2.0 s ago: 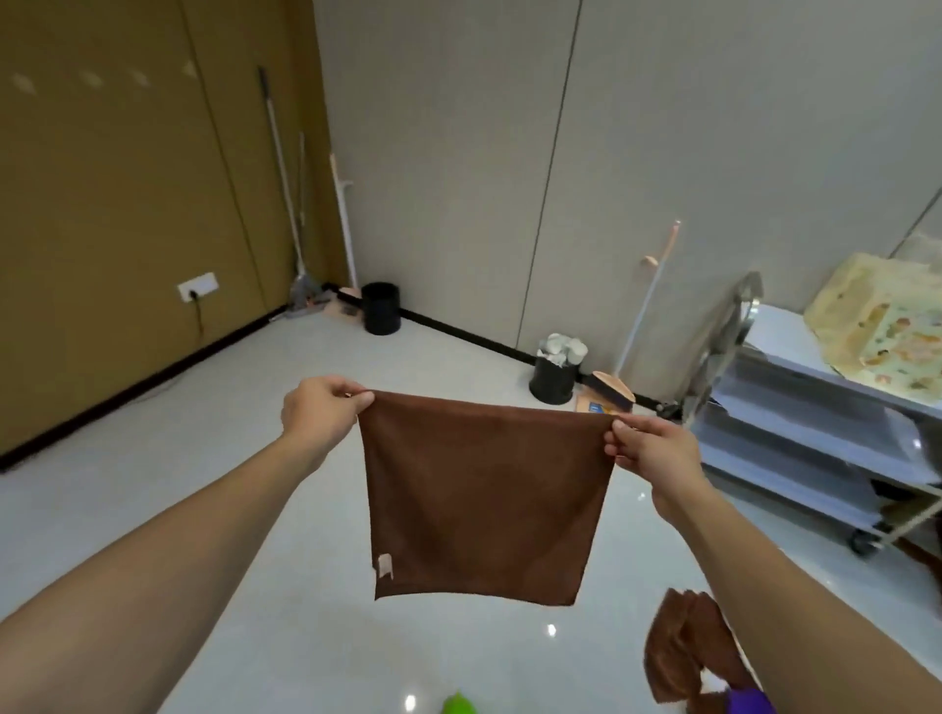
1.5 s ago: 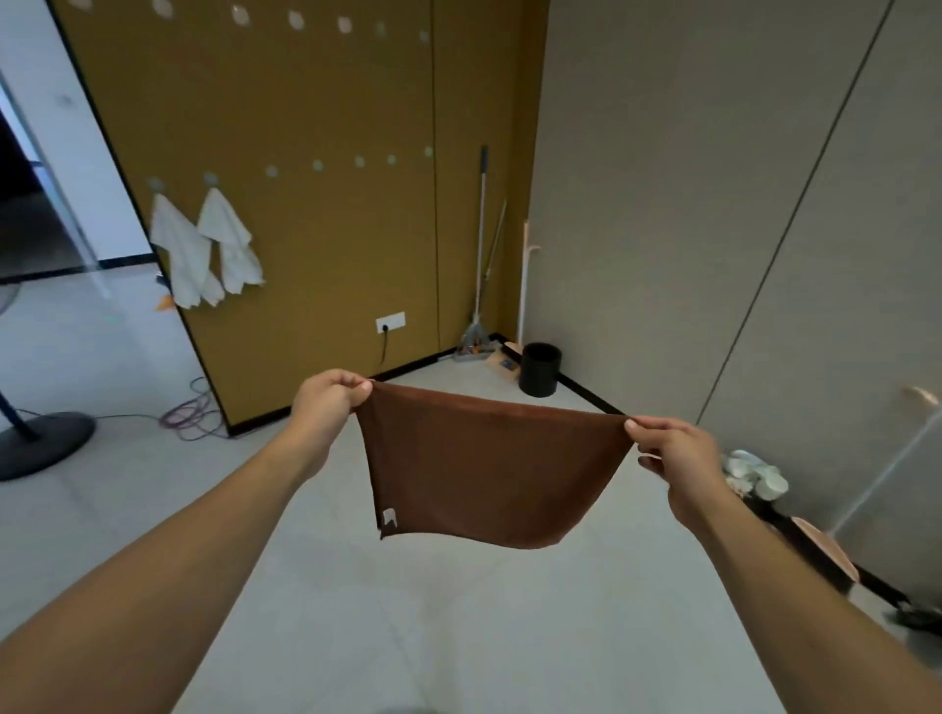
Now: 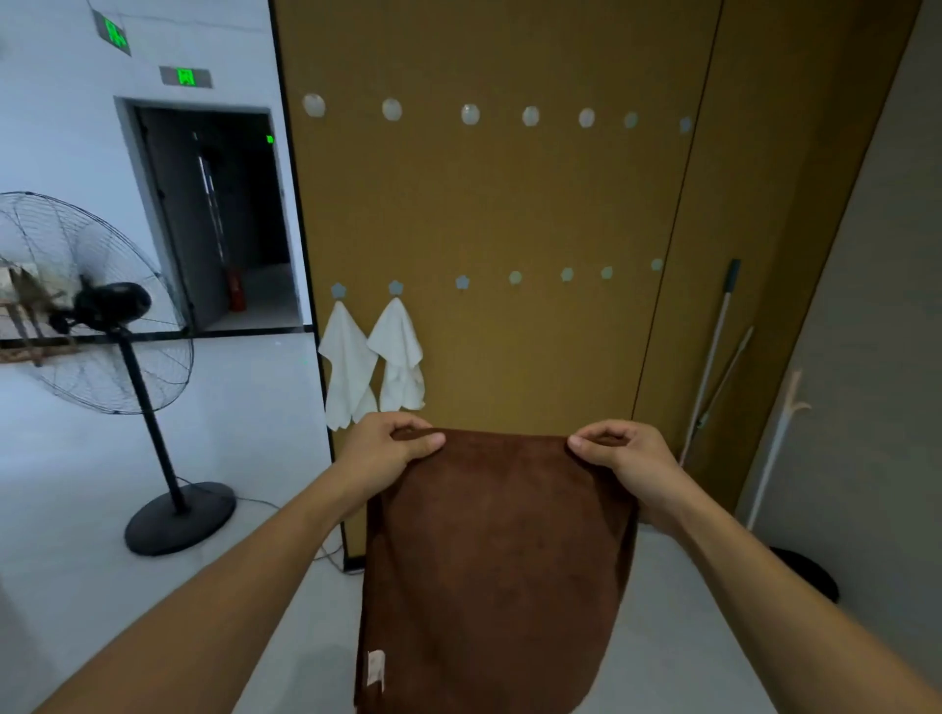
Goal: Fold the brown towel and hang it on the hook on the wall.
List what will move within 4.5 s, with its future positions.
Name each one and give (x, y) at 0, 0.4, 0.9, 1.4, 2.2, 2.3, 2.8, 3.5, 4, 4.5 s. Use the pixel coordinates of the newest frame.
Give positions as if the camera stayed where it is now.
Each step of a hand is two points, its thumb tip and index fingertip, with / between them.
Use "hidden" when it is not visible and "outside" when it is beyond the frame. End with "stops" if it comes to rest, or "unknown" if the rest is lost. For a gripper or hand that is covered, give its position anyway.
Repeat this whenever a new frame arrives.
brown towel: (493, 567) (480, 417) (472, 393) (466, 341) (462, 342) (462, 344) (458, 351) stops
left hand: (447, 436)/(441, 435) (441, 339)/(443, 344) (435, 316)/(458, 315) (433, 294)/(454, 287) (446, 311)/(453, 285) (449, 321)/(452, 294) (454, 314)/(456, 303) (455, 330)/(456, 333) (455, 377)/(458, 372) (566, 418)/(580, 408)
right hand: (565, 439)/(568, 443) (529, 339)/(534, 342) (513, 315)/(517, 313) (497, 301)/(476, 290) (482, 319)/(472, 297) (480, 317)/(472, 295) (473, 312)/(465, 303) (463, 327)/(456, 325) (467, 383)/(472, 376) (580, 433)/(603, 427)

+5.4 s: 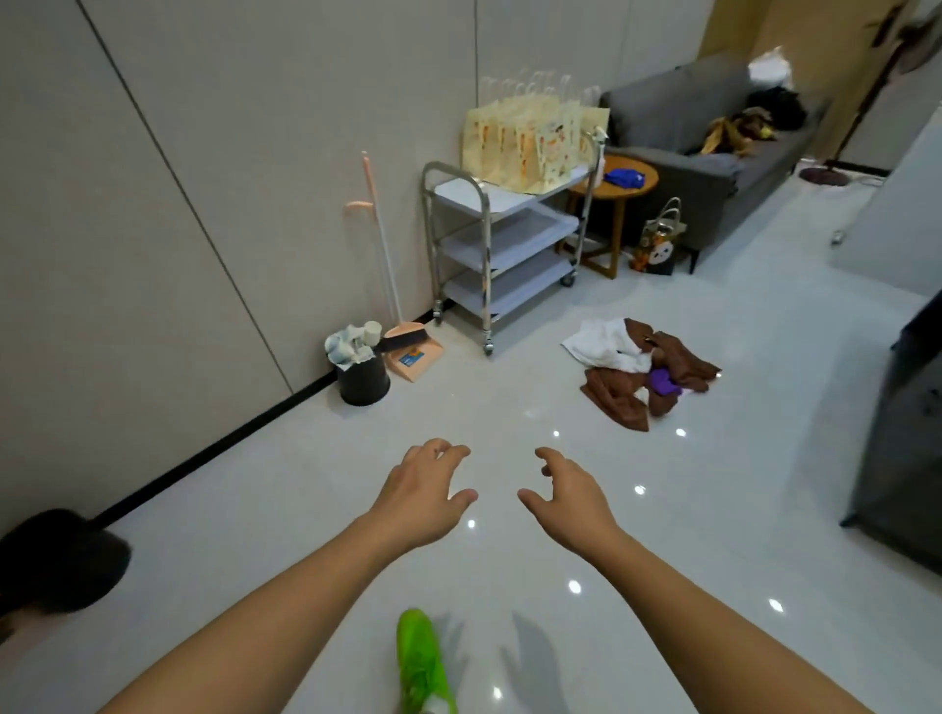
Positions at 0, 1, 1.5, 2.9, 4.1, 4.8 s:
brown towel: (614, 399) (614, 399) (614, 399) (614, 399) (637, 343) (812, 225)
left hand: (474, 485)/(465, 441) (601, 318)/(603, 303) (635, 293)/(632, 285) (592, 372)/(591, 374) (645, 331)/(656, 335) (844, 218)/(841, 214)
right hand: (520, 488)/(538, 449) (647, 348)/(667, 345) (686, 322)/(699, 325) (636, 406)/(641, 415) (655, 334)/(662, 329) (860, 207)/(868, 218)

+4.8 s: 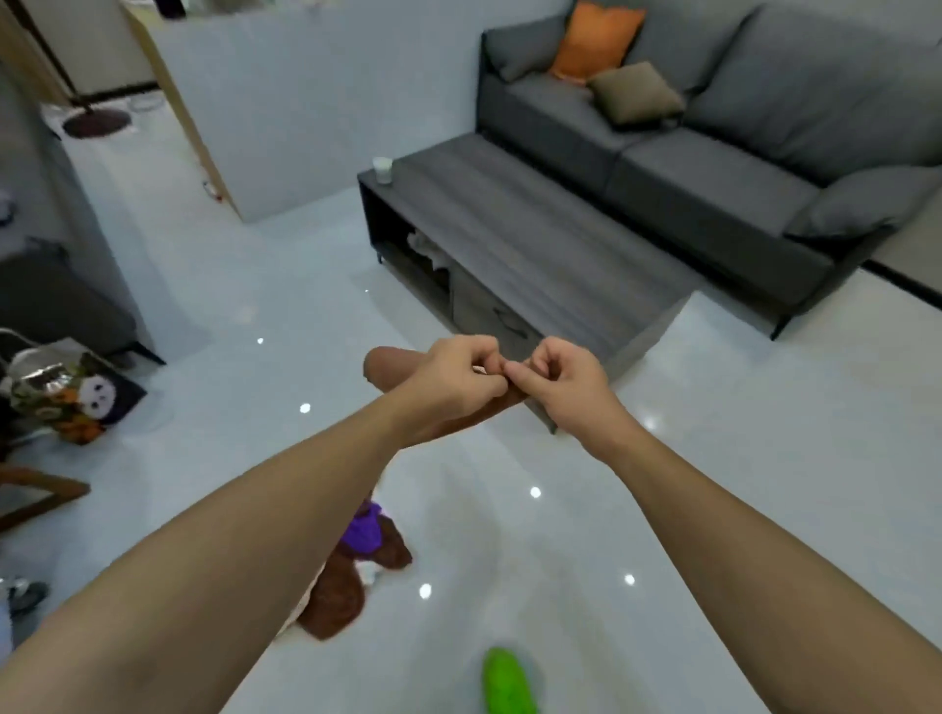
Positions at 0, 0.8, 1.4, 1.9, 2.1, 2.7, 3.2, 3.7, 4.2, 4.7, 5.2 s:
brown towel: (442, 405) (887, 423) (834, 310) (828, 248) (826, 221) (824, 168) (739, 145) (635, 74) (598, 106) (631, 201) (622, 224)
left hand: (497, 386)/(488, 385) (896, 317)/(911, 308) (831, 181)/(850, 184) (861, 207)/(879, 182) (853, 150)/(848, 146) (839, 99)/(825, 105) (715, 66)/(701, 80) (604, 8)/(596, 25) (572, 78)/(568, 97) (620, 199)/(622, 210) (591, 222)/(587, 232)
right hand: (506, 364)/(548, 380) outside (941, 351)/(939, 357) (859, 167)/(862, 164) (853, 152)/(863, 150) (853, 137)/(843, 145) (829, 96)/(820, 100) (717, 9)/(707, 12) (669, 76)/(663, 83) (695, 181)/(689, 189) (668, 187)/(663, 194)

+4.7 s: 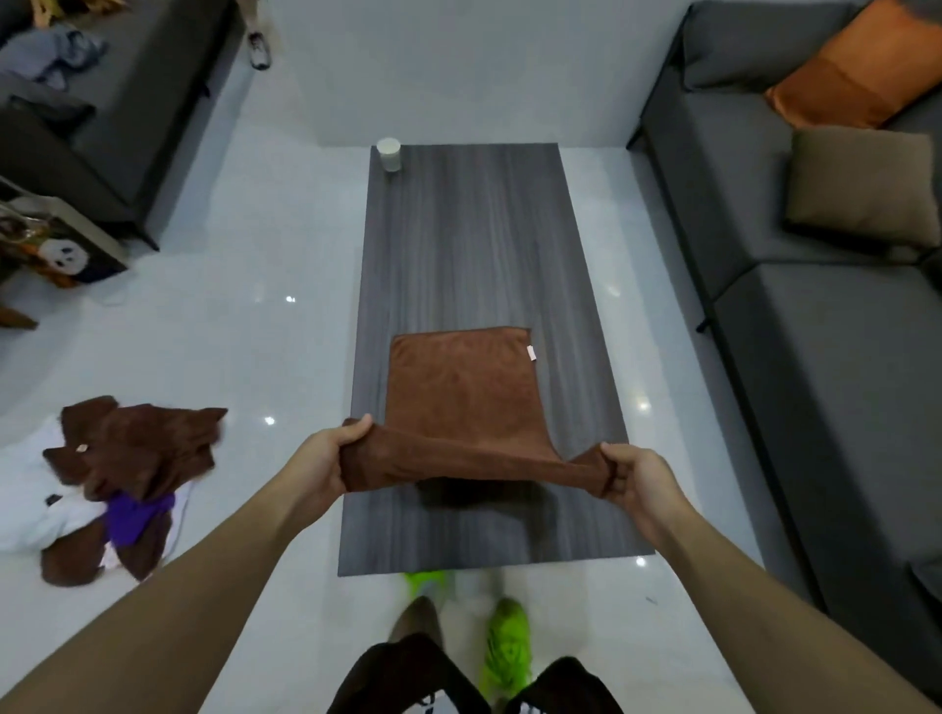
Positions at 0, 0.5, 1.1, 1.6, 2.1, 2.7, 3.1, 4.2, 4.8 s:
brown towel: (465, 415) (461, 428) (457, 410) (461, 423) (464, 435) (484, 520) (424, 586) hidden hidden
left hand: (377, 420)/(392, 433) (372, 411)/(379, 416) (390, 353)/(393, 361) (390, 450)/(384, 456) (387, 514)/(388, 525) (395, 599)/(386, 607) (314, 654)/(299, 663) unknown
right hand: (602, 450)/(593, 453) (575, 420)/(570, 423) (531, 355)/(529, 357) (535, 467)/(540, 470) (544, 513)/(549, 518) (587, 550)/(592, 554) (532, 546)/(538, 545) unknown

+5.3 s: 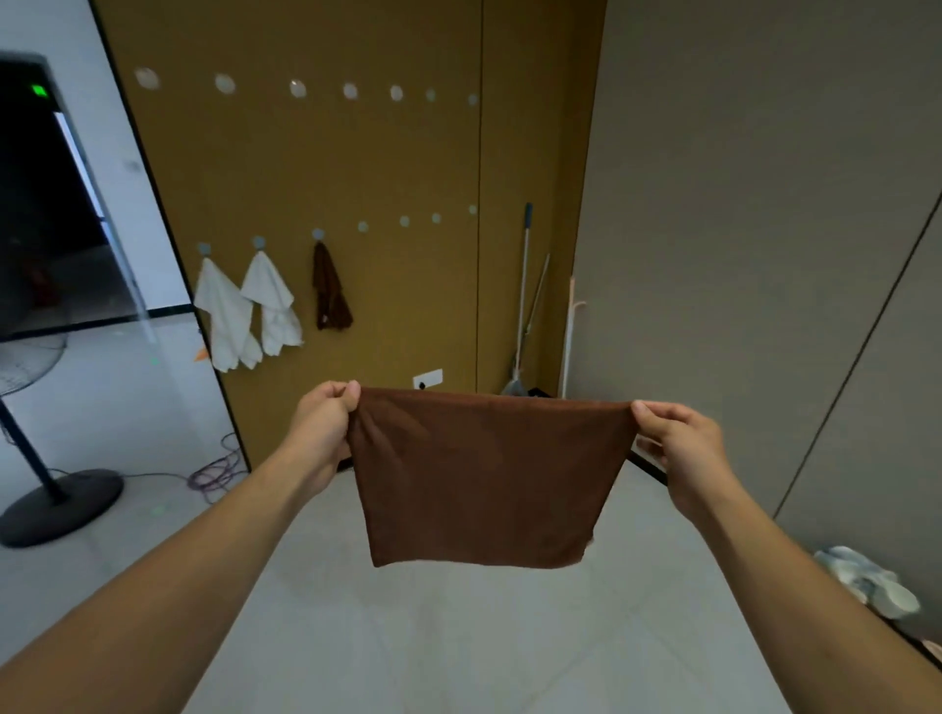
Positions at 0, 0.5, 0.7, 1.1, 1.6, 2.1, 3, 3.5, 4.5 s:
brown towel: (481, 478) (424, 406) (400, 349) (377, 321) (389, 290) (395, 270) (372, 248) (373, 246) (377, 255)
left hand: (356, 381)/(366, 395) (354, 292)/(363, 327) (367, 312)/(356, 312) (355, 292)/(354, 294) (358, 263)/(362, 261) (360, 251)/(370, 249) (345, 246)/(361, 238) (348, 238)/(355, 226) (369, 254)/(368, 263)
right hand: (631, 405)/(630, 408) (508, 322)/(509, 324) (451, 279)/(463, 301) (416, 288)/(417, 292) (409, 258)/(410, 259) (411, 244)/(412, 244) (389, 235)/(372, 229) (380, 232)/(367, 224) (377, 252)/(375, 254)

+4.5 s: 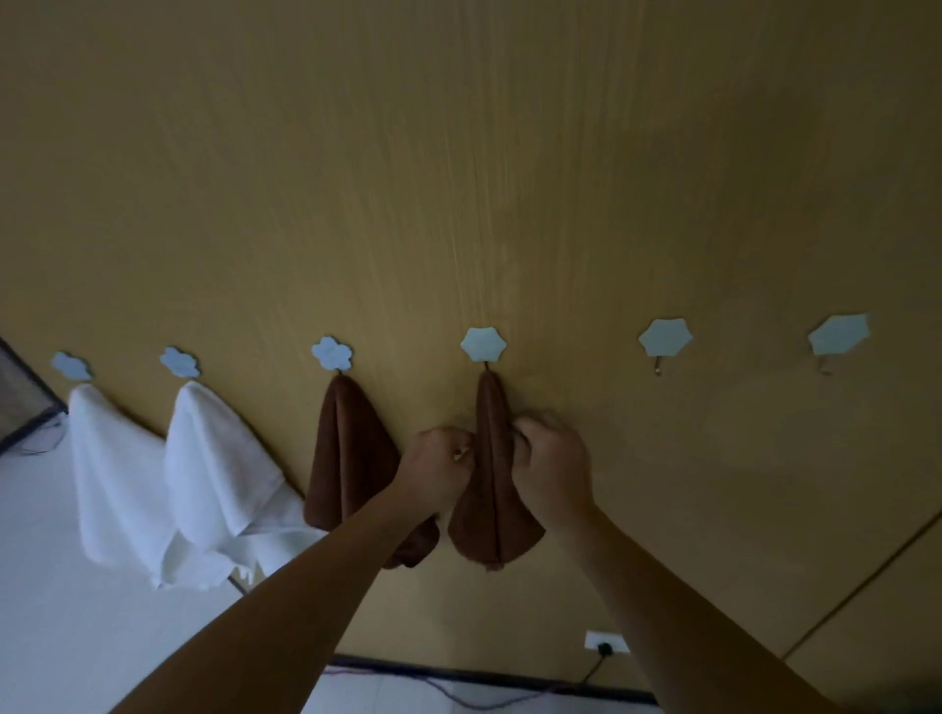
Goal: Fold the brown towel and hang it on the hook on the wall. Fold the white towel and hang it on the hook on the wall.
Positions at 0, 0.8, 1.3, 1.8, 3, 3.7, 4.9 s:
brown towel: (493, 478) (439, 491) (419, 522) hidden hidden hidden hidden
left hand: (476, 450)/(475, 465) (442, 505)/(467, 471) outside/(545, 710) unknown
right hand: (519, 435)/(510, 439) (476, 521)/(501, 489) outside unknown

